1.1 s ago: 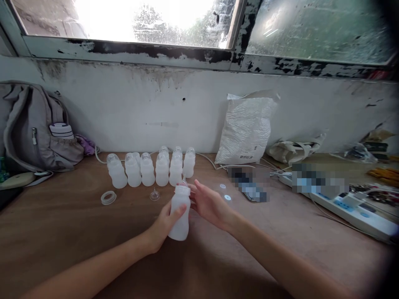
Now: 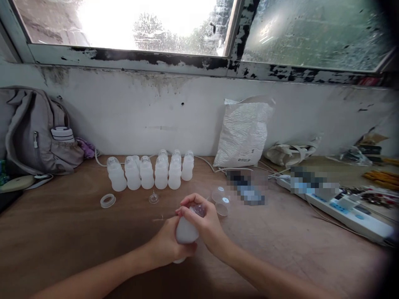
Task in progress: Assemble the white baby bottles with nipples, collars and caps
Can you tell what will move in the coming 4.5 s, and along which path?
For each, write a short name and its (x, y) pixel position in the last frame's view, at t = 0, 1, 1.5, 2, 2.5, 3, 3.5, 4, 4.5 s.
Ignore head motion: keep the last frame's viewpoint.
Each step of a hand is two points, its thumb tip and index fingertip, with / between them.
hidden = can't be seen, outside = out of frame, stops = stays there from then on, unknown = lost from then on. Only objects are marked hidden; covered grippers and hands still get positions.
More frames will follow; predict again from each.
white baby bottle: (186, 234) (187, 238) (177, 219) (177, 221) (181, 219) (187, 232) (176, 219) (173, 242) (174, 248)
white collar with clear nipple: (196, 213) (194, 216) (185, 198) (184, 199) (190, 200) (201, 226) (194, 214) (194, 242) (194, 246)
clear bottle cap: (223, 207) (223, 207) (223, 207) (204, 194) (195, 194) (206, 222) (200, 213) (199, 238) (198, 236)
left hand: (195, 250)/(193, 239) (196, 255)/(194, 249) (189, 225)/(186, 213) (191, 227)/(184, 217) (192, 230)/(190, 215) (189, 240)/(189, 218) (180, 212)/(177, 213) (175, 223)/(170, 230) (176, 238)/(169, 248)
right hand: (181, 208)/(184, 206) (180, 220)/(174, 204) (202, 198)/(198, 188) (212, 194)/(208, 187) (206, 196)/(192, 182) (192, 198)/(194, 212) (191, 198)/(189, 204) (195, 206)/(188, 222) (194, 210)/(186, 222)

